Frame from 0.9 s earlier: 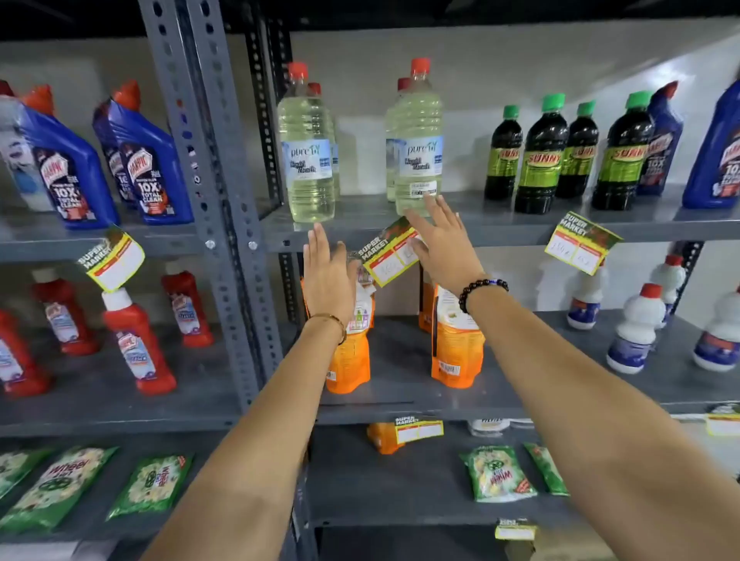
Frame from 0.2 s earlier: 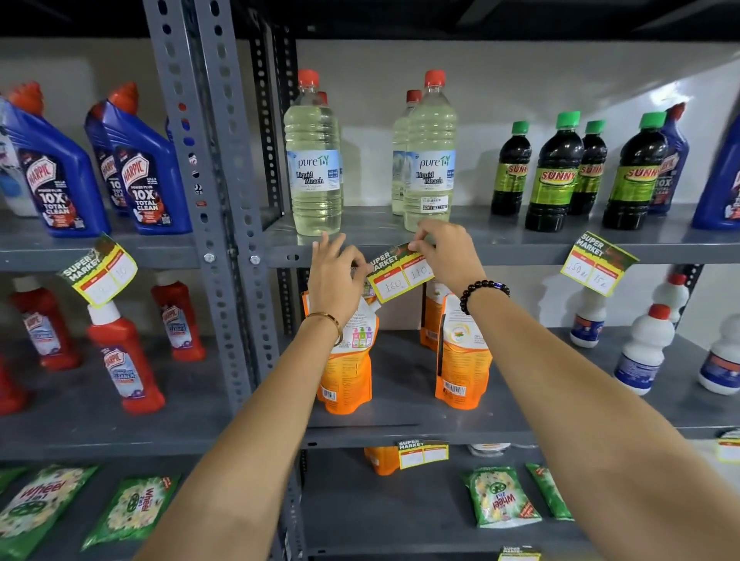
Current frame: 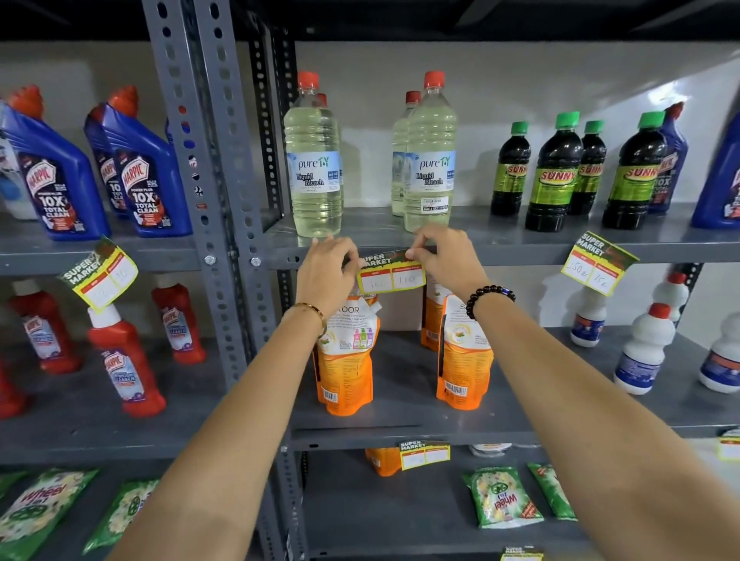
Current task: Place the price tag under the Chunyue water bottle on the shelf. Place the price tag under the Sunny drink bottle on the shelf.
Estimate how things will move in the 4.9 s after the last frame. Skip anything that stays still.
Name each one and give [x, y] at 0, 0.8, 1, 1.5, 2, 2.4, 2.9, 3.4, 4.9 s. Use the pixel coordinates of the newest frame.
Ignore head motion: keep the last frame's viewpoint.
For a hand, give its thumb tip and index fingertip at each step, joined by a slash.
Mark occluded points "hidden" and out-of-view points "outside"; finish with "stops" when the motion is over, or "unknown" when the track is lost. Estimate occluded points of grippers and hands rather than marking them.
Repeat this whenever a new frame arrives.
yellow supermarket price tag: [390, 272] [381, 271] [381, 270] [382, 271] [352, 271] stops
yellow supermarket price tag: [598, 263] [598, 263] [598, 263] [598, 263] [598, 263] [598, 263] [608, 267] [632, 285] [628, 269]
left hand: [359, 258]/[352, 264] [350, 248]/[346, 252] [359, 248]/[353, 234] [368, 251]/[358, 240] [424, 251]/[412, 235] [571, 244]/[566, 217] [594, 235]/[589, 236] [611, 259]/[616, 271] [620, 250]/[602, 240]
right hand: [409, 253]/[415, 257] [402, 251]/[410, 256] [395, 251]/[404, 232] [390, 248]/[393, 241] [469, 250]/[476, 229] [632, 258]/[639, 239] [637, 258]/[626, 261] [658, 264]/[656, 270] [637, 246]/[633, 245]

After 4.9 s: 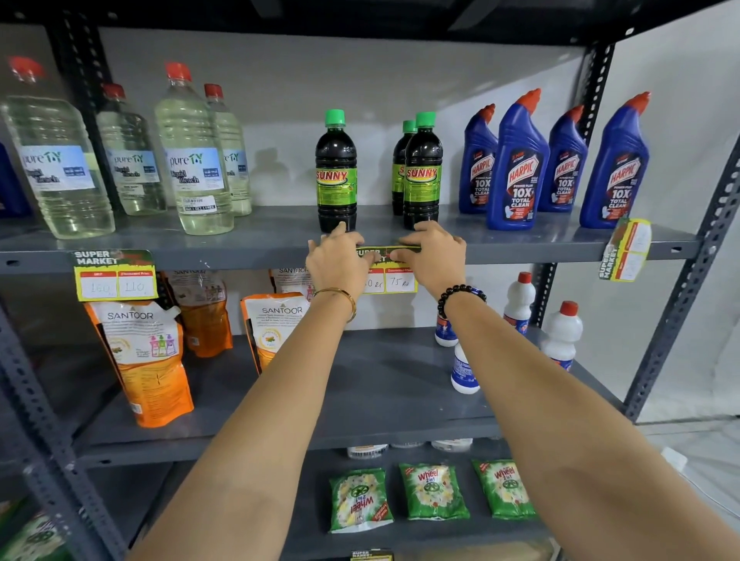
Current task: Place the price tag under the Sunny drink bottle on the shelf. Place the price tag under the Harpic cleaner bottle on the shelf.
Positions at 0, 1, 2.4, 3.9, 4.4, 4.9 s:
yellow supermarket price tag: [626, 250] [626, 250] [592, 278] [579, 266] stops
left hand: [374, 253]/[362, 243] [527, 272]/[509, 257] [575, 256]/[572, 263] [587, 251]/[562, 237] [576, 248]/[559, 239] [582, 249]/[558, 233]
right hand: [394, 249]/[398, 247] [573, 257]/[580, 230] [625, 260]/[626, 261] [601, 247]/[600, 235] [599, 243]/[598, 233] [612, 241]/[610, 225]

